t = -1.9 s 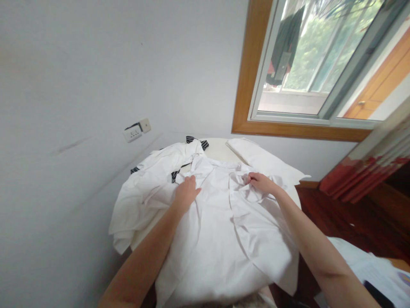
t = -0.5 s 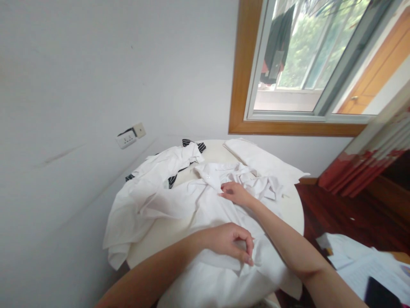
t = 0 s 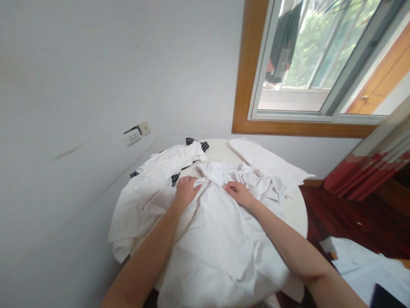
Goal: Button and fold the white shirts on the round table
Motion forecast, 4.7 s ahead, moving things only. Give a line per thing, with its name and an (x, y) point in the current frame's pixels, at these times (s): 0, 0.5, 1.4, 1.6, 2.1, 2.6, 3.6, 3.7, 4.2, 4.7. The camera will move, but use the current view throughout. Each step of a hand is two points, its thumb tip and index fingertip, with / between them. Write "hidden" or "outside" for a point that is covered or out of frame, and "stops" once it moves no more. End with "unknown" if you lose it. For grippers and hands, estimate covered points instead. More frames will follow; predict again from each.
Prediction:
left hand: (199, 183)/(197, 180) (177, 176)/(178, 172) (213, 165)/(210, 169) (228, 171)/(228, 174) (198, 172)/(196, 166) (188, 169)/(186, 169) (208, 199)/(206, 190) (209, 191)/(206, 188) (215, 185)/(208, 176) (217, 185)/(210, 176)
right hand: (225, 188)/(230, 195) (226, 196)/(233, 200) (223, 194)/(220, 191) (223, 197)/(221, 197) (234, 185)/(231, 189) (223, 193)/(220, 186) (225, 194)/(218, 191) (225, 195)/(218, 191) (225, 203)/(218, 196) (251, 175)/(246, 165)

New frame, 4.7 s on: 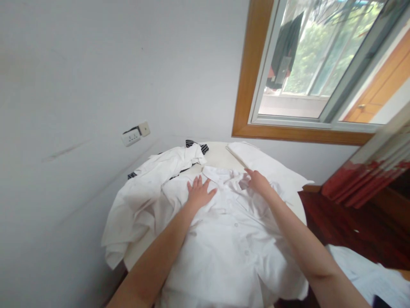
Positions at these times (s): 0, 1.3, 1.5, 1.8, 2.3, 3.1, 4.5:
left hand: (216, 189)/(209, 179) (205, 183)/(207, 181) (207, 178)/(207, 180) (211, 174)/(208, 177) (202, 173)/(202, 175) (209, 173)/(209, 173) (210, 183)/(213, 178)
right hand: (251, 180)/(245, 169) (228, 176)/(227, 173) (224, 179)/(222, 175) (220, 181)/(219, 173) (220, 183)/(217, 176) (217, 186)/(215, 179) (220, 181)/(216, 180)

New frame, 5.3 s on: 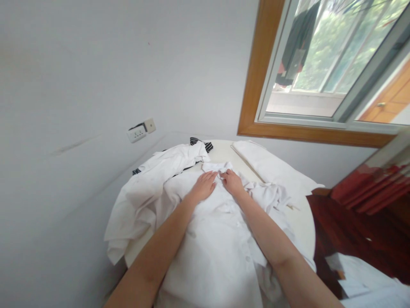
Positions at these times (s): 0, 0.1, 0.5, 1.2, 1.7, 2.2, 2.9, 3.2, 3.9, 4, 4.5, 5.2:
left hand: (215, 183)/(219, 175) (214, 184)/(221, 175) (215, 183)/(221, 178) (215, 183)/(221, 178) (215, 183)/(221, 179) (215, 183)/(220, 175) (215, 172)/(217, 171) (210, 169)/(212, 168) (220, 170)/(218, 170) stops
right hand: (225, 179)/(220, 174) (226, 179)/(221, 174) (242, 190)/(239, 189) (236, 205)/(233, 205) (243, 222)/(240, 225) (232, 187)/(228, 189) (226, 172)/(224, 170) (226, 171)/(224, 169) (225, 170)/(223, 169) (225, 170)/(223, 169) (225, 171)/(223, 167) (220, 219)/(221, 221)

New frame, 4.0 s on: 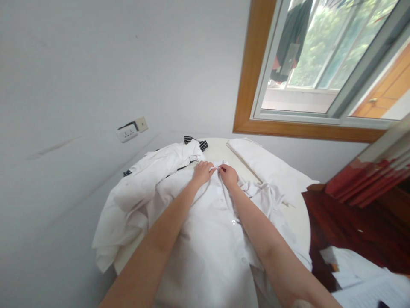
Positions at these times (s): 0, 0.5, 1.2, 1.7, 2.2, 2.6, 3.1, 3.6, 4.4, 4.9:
left hand: (215, 169)/(213, 168) (214, 170)/(213, 170) (214, 169)/(213, 169) (214, 169)/(213, 169) (215, 169)/(214, 168) (216, 167)/(215, 167) (217, 181)/(216, 173) (223, 197)/(221, 184) (222, 201)/(220, 188) (208, 184)/(208, 180)
right hand: (221, 169)/(219, 168) (221, 170)/(219, 166) (215, 221)/(216, 222) (207, 252)/(199, 234) (205, 287)/(188, 266) outside/(183, 285) (224, 199)/(218, 196) (251, 175)/(252, 176) (238, 172)/(236, 173) (229, 178)/(228, 172)

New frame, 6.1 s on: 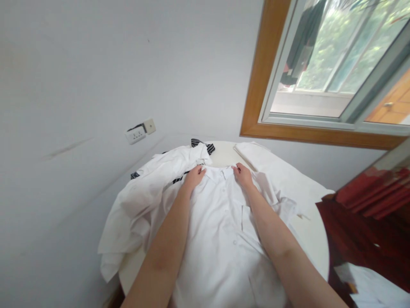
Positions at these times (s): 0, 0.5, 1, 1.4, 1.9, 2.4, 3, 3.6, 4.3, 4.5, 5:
plain white button-up shirt: (227, 236) (228, 237) (228, 238) (227, 238) (229, 240) (230, 247) (230, 248) (229, 249) (230, 249) stops
left hand: (205, 170)/(204, 172) (205, 168)/(203, 166) (209, 171)/(208, 166) (215, 177)/(210, 170) (215, 177)/(210, 168) (220, 193)/(221, 184) (224, 196)/(225, 185) stops
right hand: (233, 167)/(235, 170) (233, 168)/(236, 169) (231, 170)/(228, 169) (225, 178)/(222, 173) (223, 180)/(222, 171) (232, 190)/(228, 182) (235, 193)/(231, 185) (247, 191)/(243, 183) (240, 206)/(241, 193) (247, 206)/(249, 193) (235, 187)/(235, 178)

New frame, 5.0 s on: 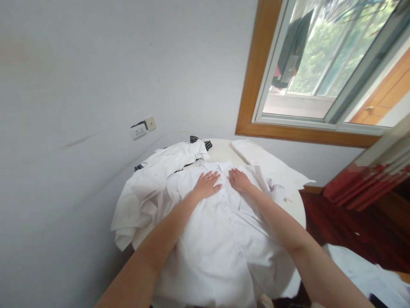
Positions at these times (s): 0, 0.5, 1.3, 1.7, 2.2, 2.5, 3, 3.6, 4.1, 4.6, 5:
left hand: (220, 185)/(221, 176) (220, 185)/(221, 176) (221, 185)/(221, 179) (221, 202)/(221, 191) (220, 201)/(221, 189) (224, 208)/(225, 193) (226, 222)/(226, 195) (227, 220)/(226, 196) (227, 219)/(226, 196) (215, 196)/(216, 184) (205, 191)/(202, 181)
right hand: (230, 177)/(230, 170) (234, 174)/(235, 168) (229, 198)/(227, 188) (230, 205)/(226, 194) (234, 227)/(227, 201) (233, 234)/(227, 201) (232, 193)/(229, 185) (235, 192)/(232, 184) (233, 194)/(228, 187) (234, 192)/(234, 183) (234, 192)/(234, 183)

